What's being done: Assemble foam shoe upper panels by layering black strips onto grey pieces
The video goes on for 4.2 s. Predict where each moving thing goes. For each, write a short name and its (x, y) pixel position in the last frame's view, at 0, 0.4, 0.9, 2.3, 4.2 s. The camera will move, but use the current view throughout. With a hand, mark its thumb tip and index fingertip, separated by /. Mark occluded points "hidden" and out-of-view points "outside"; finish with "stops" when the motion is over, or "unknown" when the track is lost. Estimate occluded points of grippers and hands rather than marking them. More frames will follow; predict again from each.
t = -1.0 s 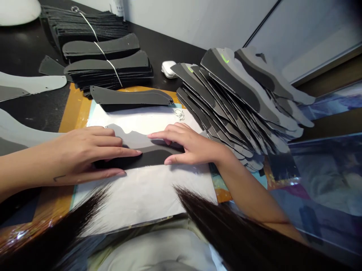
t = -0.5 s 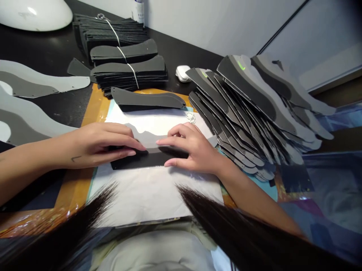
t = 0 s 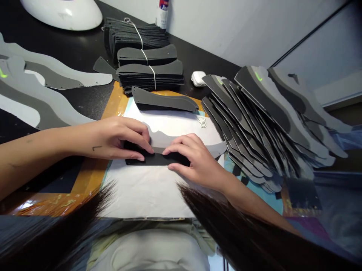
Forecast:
grey foam shoe panel with green logo: (160, 142) (163, 143) (163, 143) (164, 145) (169, 142)
black foam strip: (158, 159) (159, 159) (160, 160) (163, 160) (169, 158)
left hand: (143, 156)/(155, 155) (145, 156)/(158, 155) (144, 156)/(158, 157) (141, 157)/(156, 170) unknown
right hand: (167, 165)/(163, 155) (169, 161)/(173, 156) (170, 153)/(185, 163) (171, 155)/(188, 161) (174, 154)/(190, 161)

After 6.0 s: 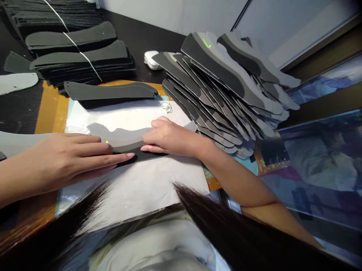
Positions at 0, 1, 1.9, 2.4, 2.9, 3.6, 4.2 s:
grey foam shoe panel with green logo: (130, 139) (129, 137) (132, 136) (116, 131) (115, 134) (113, 132) (117, 132)
black foam strip: (137, 154) (144, 152) (146, 152) (116, 125) hidden hidden hidden
right hand: (141, 146)/(155, 149) (142, 145)/(149, 146) (155, 164)/(145, 148) (143, 134)/(142, 130) (144, 127)/(141, 122) (139, 126)/(140, 117) (142, 118)/(140, 112)

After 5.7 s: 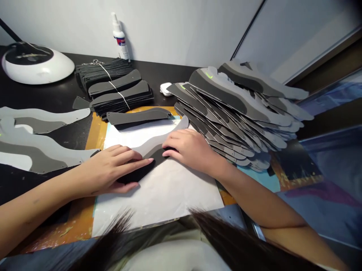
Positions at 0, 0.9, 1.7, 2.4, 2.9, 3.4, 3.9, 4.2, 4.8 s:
grey foam shoe panel with green logo: (147, 148) (149, 149) (148, 146) (150, 145) (153, 143) (153, 144) (152, 145) (146, 151) (141, 157)
black foam strip: (152, 160) (153, 157) (155, 158) (157, 158) (160, 153) (159, 155) (143, 167) (138, 171) (141, 171)
left hand: (138, 177)/(155, 160) (138, 177)/(158, 161) (137, 182)/(161, 170) (135, 181)/(160, 167) (135, 181)/(158, 163) (135, 178)/(158, 163) (131, 158)/(145, 147) (133, 161)/(147, 147) (127, 157)/(142, 143)
right hand: (163, 152)/(166, 150) (160, 143)/(164, 143) (162, 148)/(160, 149) (163, 149)/(163, 150) (166, 148)/(165, 147) (170, 150)/(164, 148) (163, 159)/(165, 147) (155, 170)/(154, 156) (150, 178)/(147, 161)

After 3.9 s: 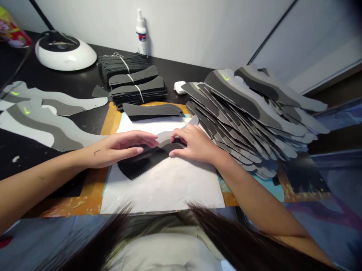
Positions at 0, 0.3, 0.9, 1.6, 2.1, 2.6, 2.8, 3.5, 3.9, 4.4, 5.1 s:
grey foam shoe panel with green logo: (161, 139) (155, 143) (150, 149) (149, 152) (150, 161) (150, 145) (171, 122) (300, 99) stops
black foam strip: (152, 157) (145, 161) (147, 161) hidden hidden hidden hidden (281, 108) stops
grey foam shoe panel with green logo: (51, 128) (51, 128) (51, 128) (51, 128) (51, 128) (51, 128) (51, 128) (76, 135) (69, 137) (109, 145) (169, 156)
grey foam shoe panel with green logo: (55, 102) (55, 102) (55, 102) (55, 102) (55, 102) (55, 102) (55, 102) (55, 102) (55, 102) (93, 112) (146, 127)
left hand: (141, 148)/(155, 139) (143, 150)/(157, 139) (139, 145)/(154, 134) (114, 162)/(138, 143) (133, 148)/(116, 162) (102, 131)/(109, 148) (85, 126)/(120, 141) (86, 142)/(95, 133) (68, 151)/(75, 136) unknown
right hand: (170, 154)/(173, 143) (161, 163)/(162, 150) (156, 170)/(154, 153) (166, 147)/(156, 148) (157, 150)/(157, 150) (179, 144)/(170, 138) (238, 136)/(218, 126) (247, 124)/(241, 119) (202, 150)/(194, 152) (196, 154)/(189, 153) (201, 146)/(200, 146)

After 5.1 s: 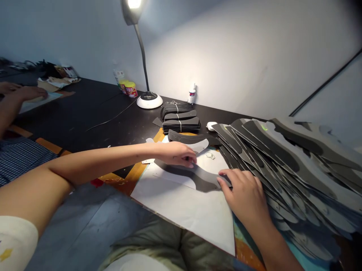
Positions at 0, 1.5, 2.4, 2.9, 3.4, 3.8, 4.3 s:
grey foam shoe panel with green logo: (189, 176) (180, 180) (177, 180) (177, 182) (179, 184) (180, 182) (179, 178)
grey foam shoe panel with green logo: (178, 148) (179, 156) (179, 156) (168, 157) (154, 135) (133, 144) (130, 143)
left hand: (193, 167)/(196, 167) (184, 140)/(188, 134) (170, 135)/(169, 137) (149, 156)/(143, 150) (139, 132)/(134, 127) (123, 132)/(123, 125) (180, 144)/(187, 137)
right hand: (221, 176)/(220, 176) (208, 178)/(205, 181) (195, 193)/(195, 174) (198, 190)/(195, 177) (208, 188)/(200, 182) (206, 182)/(196, 178) (208, 176)/(204, 173)

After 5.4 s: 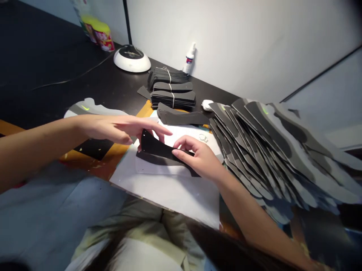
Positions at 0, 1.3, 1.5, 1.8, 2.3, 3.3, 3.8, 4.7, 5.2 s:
black foam strip: (163, 150) (160, 165) stops
right hand: (172, 152)/(175, 151) (170, 163)/(172, 165) stops

